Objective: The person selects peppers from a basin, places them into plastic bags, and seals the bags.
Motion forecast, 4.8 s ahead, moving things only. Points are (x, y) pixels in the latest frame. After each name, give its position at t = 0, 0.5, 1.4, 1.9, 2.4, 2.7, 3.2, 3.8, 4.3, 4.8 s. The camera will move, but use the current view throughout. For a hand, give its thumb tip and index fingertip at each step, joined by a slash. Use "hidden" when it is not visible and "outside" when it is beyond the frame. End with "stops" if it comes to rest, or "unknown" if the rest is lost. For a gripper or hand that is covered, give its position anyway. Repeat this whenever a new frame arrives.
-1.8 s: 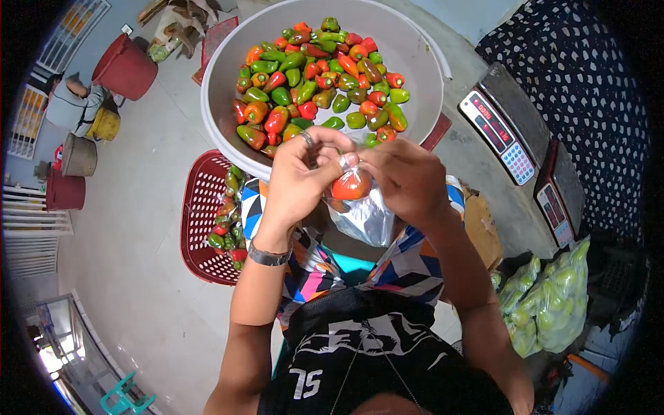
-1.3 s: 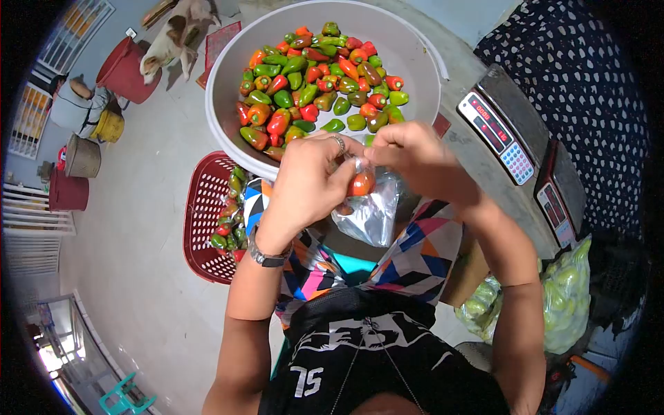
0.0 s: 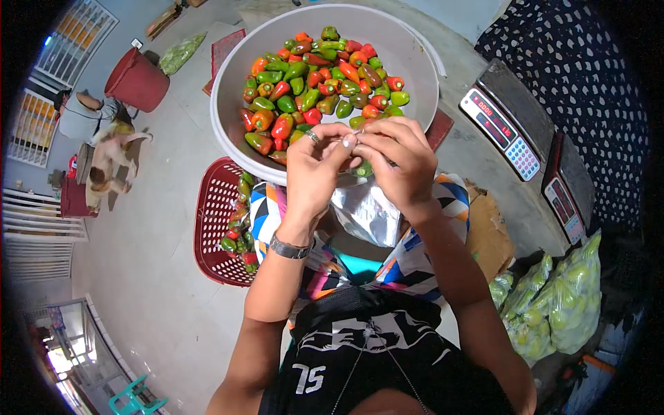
small knotted clear bag of peppers: (359, 164) (375, 148) (370, 165) (372, 170) (368, 185) (354, 175) (347, 154) (336, 151) (320, 167) (315, 179)
left hand: (351, 137)/(351, 130) (360, 145)/(362, 139) (343, 133)/(350, 139) (352, 146)/(357, 151) (346, 155)/(346, 161) (331, 154)/(329, 157) (329, 135)/(328, 137) (350, 161)/(340, 117) (330, 158)/(322, 137) (329, 181)/(312, 151)
right hand: (364, 150)/(366, 135) (370, 155)/(374, 140) (364, 147)/(362, 134) (365, 159)/(368, 149) (356, 151)/(364, 155) (347, 165)/(351, 150) (337, 127)/(348, 114) (341, 116)/(358, 116) (321, 138)/(344, 134) (317, 143)/(335, 147)

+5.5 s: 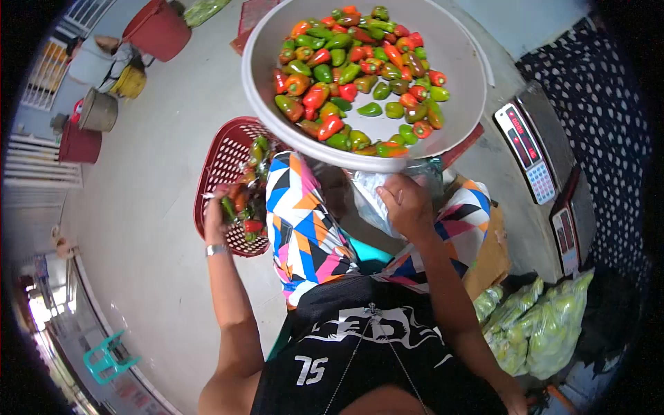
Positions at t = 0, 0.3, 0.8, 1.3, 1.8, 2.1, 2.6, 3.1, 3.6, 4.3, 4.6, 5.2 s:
small knotted clear bag of peppers: (238, 199) (250, 185) stops
clear plastic bag: hidden hidden hidden (486, 207) (426, 202) (408, 216) (441, 237) (425, 192) (406, 189) (396, 207) (420, 208) (402, 202)
left hand: (224, 189)/(233, 187) (228, 191)/(239, 186) (372, 195)/(374, 193) (409, 216)/(409, 200) (409, 215)/(406, 210) (377, 259)/(391, 245) (436, 243)/(452, 214) (426, 210)/(406, 213) (395, 212)/(375, 221) (381, 176)/(380, 183) (401, 181)/(399, 196) (378, 180)/(380, 182)
right hand: (377, 190)/(389, 190) (379, 193)/(394, 188) (417, 188)/(417, 188) (528, 192)/(517, 190) (415, 210)/(413, 202) (386, 271)/(392, 249) (459, 225)/(443, 217) (451, 184)/(441, 181) (447, 183)/(434, 174) (434, 191)/(415, 181) (387, 227)/(436, 178) (460, 188)/(458, 178)

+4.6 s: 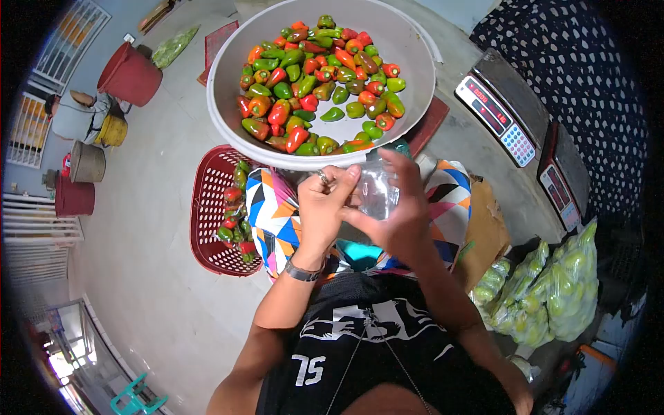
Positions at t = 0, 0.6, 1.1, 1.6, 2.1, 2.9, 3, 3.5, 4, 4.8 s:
clear plastic bag: (376, 189) (361, 188) (346, 192) (365, 199) (353, 199) (349, 206) (355, 202) (345, 214) (361, 209) (358, 208)
left hand: (354, 168)/(356, 183) (333, 172)/(337, 174) (322, 182)/(317, 177) (357, 187)/(349, 186) (346, 181)/(342, 182) (340, 177)/(338, 187) (349, 190)/(348, 198) (336, 201)/(334, 205) (350, 202)/(338, 203) (347, 206)/(338, 200)
right hand: (349, 213)/(381, 156) (416, 163)/(415, 155) (372, 170)/(375, 168) (371, 182)/(375, 167) (362, 180)/(369, 178) (400, 171)/(405, 160) (369, 203)/(374, 200) (359, 199)/(368, 208) (374, 200)/(381, 195) (380, 210)/(383, 199)

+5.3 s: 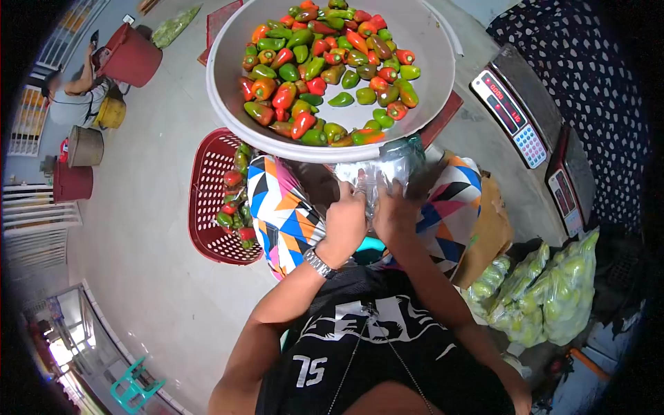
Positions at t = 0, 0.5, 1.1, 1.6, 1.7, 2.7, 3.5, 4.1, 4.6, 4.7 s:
clear plastic bag: (369, 192) (368, 203) (366, 207) (365, 209) (363, 211) (362, 214) (364, 220) stops
handful of orange and green peppers: (372, 129) (372, 129) (371, 137) (369, 109) (409, 74) (522, 78) (530, 86) stops
pair of green peppers: (325, 135) (325, 135) (325, 135) (325, 135) (325, 135) (325, 135) (327, 143) (407, 70) (540, 108) (538, 108)
right hand: (380, 207)/(377, 190) (366, 135)/(359, 115) (359, 150)/(368, 145) (370, 129)/(360, 116) (411, 96)/(392, 76) (512, 76)/(529, 72) (307, 146)/(324, 136) (412, 73)/(402, 68) (536, 98)/(545, 104) (534, 97)/(545, 103)

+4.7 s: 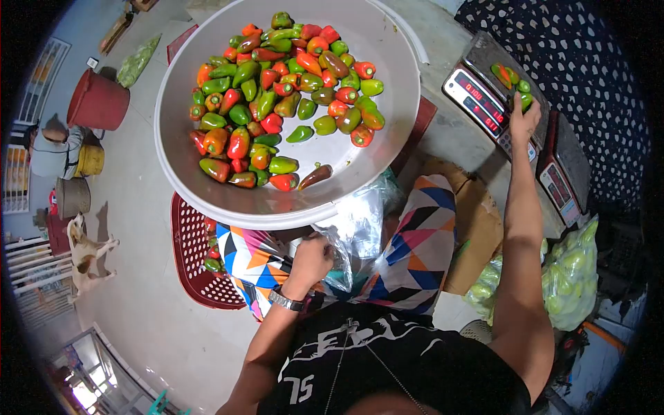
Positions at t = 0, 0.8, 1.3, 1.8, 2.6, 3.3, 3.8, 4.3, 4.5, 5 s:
clear plastic bag: (338, 265) (339, 264) (339, 265) (338, 265) (339, 263) (295, 184) (310, 113) (310, 106) (319, 110) (323, 136)
pair of green peppers: (522, 102) (526, 107) (535, 113) (534, 115) (532, 116) (529, 108) (423, 116) (339, 128) (337, 122) (342, 163)
left hand: (330, 251)/(327, 247) (330, 250)/(327, 248) (330, 250)/(326, 247) (330, 249)/(325, 247) (328, 250)/(325, 247) (282, 228)/(268, 200) (299, 147)/(289, 105) (321, 153)/(313, 98) (321, 138)/(319, 111) (275, 119)/(280, 106)
right hand: (517, 93)/(529, 96) (566, 118)/(570, 125) (538, 115)/(550, 119) (534, 120)/(550, 122) (551, 127)/(569, 128) (520, 107)/(536, 107) (474, 120)/(445, 98) (326, 148)/(333, 138) (333, 132)/(339, 113) (424, 47)/(418, 36)

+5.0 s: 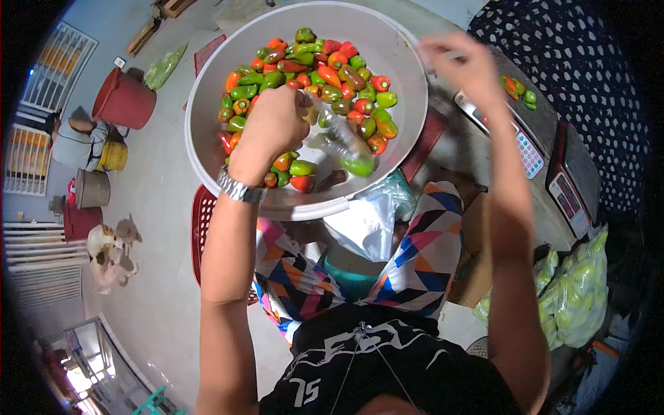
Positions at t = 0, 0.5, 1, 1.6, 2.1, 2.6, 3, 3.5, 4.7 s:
clear plastic bag: (338, 137) (304, 141) (327, 139) (319, 154) (319, 158) (320, 136) (298, 160) (289, 144) (317, 125)
handful of orange and green peppers: (518, 91) (509, 81) (349, 142) (326, 132) (319, 144) (326, 159) (296, 197) (292, 173) hidden
pair of green peppers: (355, 161) (303, 153) hidden hidden hidden hidden hidden hidden hidden
left hand: (298, 120)/(302, 109) (279, 141)/(285, 124) (322, 154)/(328, 107) (310, 148)/(300, 118) (309, 149)/(300, 123) (276, 130)/(264, 122) (281, 126)/(268, 126) (242, 124)/(221, 129) (309, 153)/(291, 94)
right hand: (425, 58)/(421, 49) (500, 83)/(510, 74) (341, 153)/(351, 136) (324, 120)/(348, 109) (300, 115)/(296, 116) (348, 114)/(354, 104) (354, 115)/(344, 63) (303, 93)/(300, 86) (292, 125)/(282, 132)

